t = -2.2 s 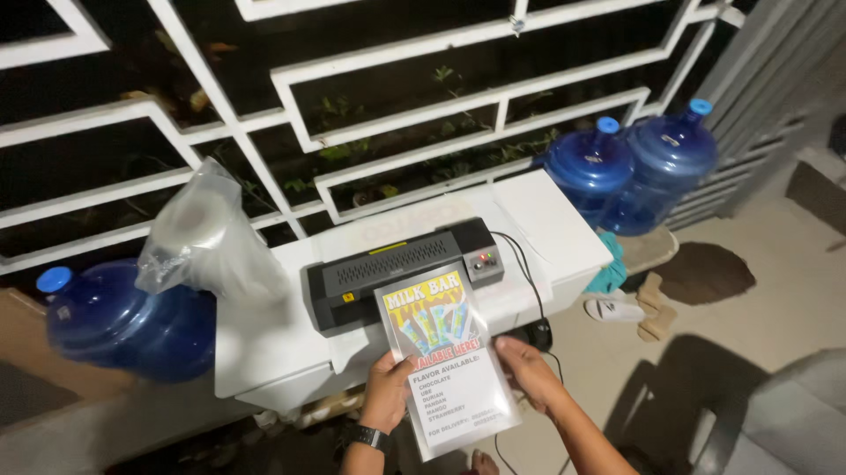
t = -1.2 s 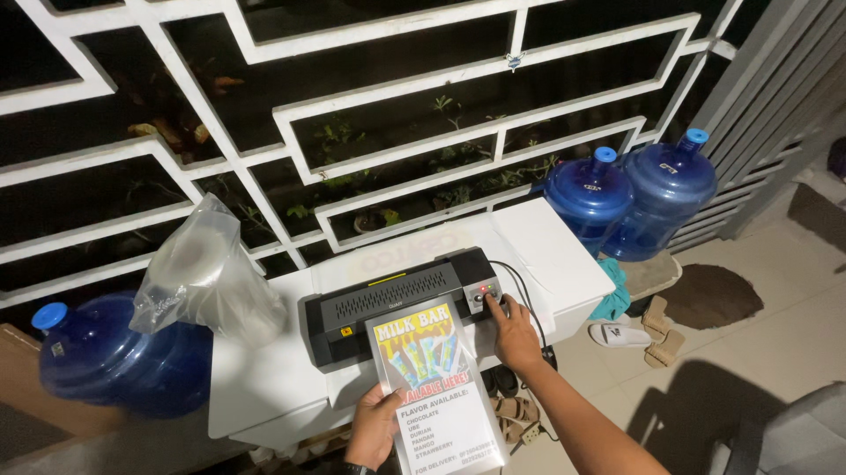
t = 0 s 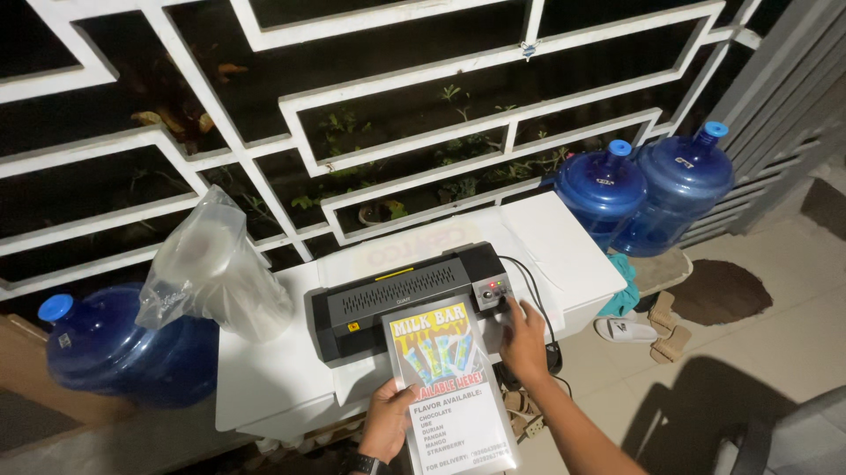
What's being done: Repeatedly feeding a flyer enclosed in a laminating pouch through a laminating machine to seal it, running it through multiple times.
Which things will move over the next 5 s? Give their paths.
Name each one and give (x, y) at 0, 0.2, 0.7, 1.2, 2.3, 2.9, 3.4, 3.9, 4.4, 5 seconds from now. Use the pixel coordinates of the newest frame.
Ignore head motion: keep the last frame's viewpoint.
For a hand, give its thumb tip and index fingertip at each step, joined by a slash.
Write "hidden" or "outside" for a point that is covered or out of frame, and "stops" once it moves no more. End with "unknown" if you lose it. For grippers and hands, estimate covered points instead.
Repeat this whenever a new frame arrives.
Milk Bar flyer in clear laminating pouch: (447, 387) (449, 391) (460, 403) (445, 402) (438, 390) (438, 385) stops
left hand: (418, 386)/(420, 383) (420, 390)/(422, 386) (430, 398)/(433, 389) (416, 399)/(416, 398) (409, 386)/(400, 388) (408, 385)/(401, 385) (408, 381)/(401, 387) (408, 396)/(406, 402) stops
right hand: (508, 328)/(508, 298) (509, 346)/(490, 355) (488, 389)/(493, 394) (466, 382)/(473, 382) (460, 371)/(461, 367) (459, 367)/(462, 364) (459, 366)/(463, 361) (458, 368)/(459, 365) (458, 371)/(458, 368) (459, 379)/(456, 376)

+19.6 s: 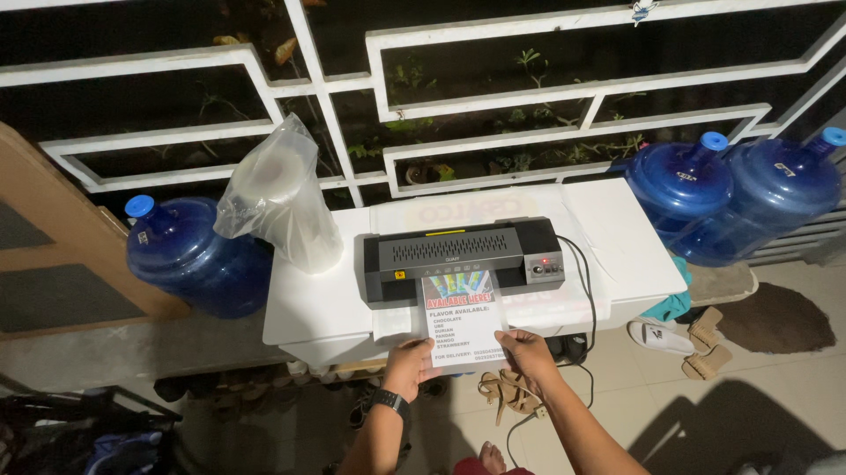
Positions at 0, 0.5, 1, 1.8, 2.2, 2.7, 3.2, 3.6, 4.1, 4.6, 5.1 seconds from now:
left hand: (432, 339)/(434, 340) (431, 339)/(432, 341) (431, 339)/(433, 339) (431, 339)/(434, 340) (431, 339)/(435, 339) (431, 338)/(435, 339) (430, 320)/(432, 326) (432, 318)/(431, 321) (436, 313)/(437, 320) (429, 316)/(429, 323) (429, 315)/(429, 320)
right hand: (496, 332)/(499, 340) (496, 331)/(499, 340) (496, 333)/(498, 341) (496, 333)/(498, 340) (496, 332)/(500, 339) (497, 330)/(499, 337) (497, 329)/(497, 335) (495, 326)/(496, 333) (490, 303)/(490, 308) stops

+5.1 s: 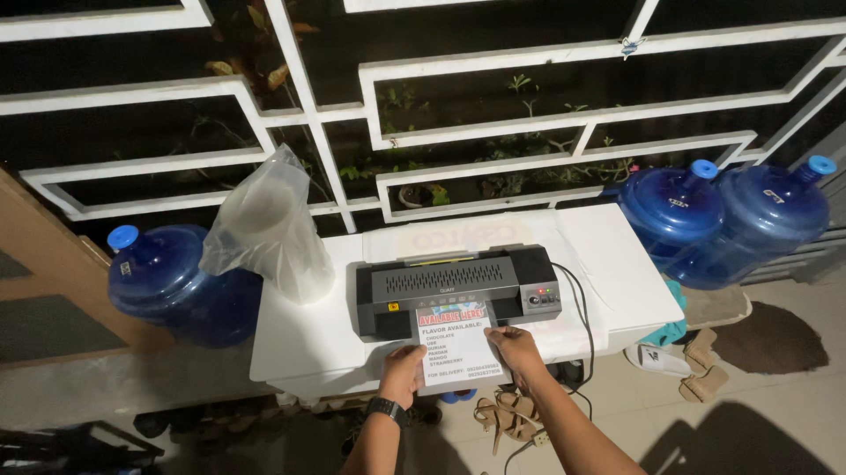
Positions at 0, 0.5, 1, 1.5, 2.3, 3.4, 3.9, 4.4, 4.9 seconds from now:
right hand: (487, 331)/(484, 332) (486, 332)/(484, 336) (486, 334)/(489, 339) (489, 338)/(490, 342) (491, 340)/(492, 346) (491, 343)/(498, 351) (485, 325)/(484, 332) stops

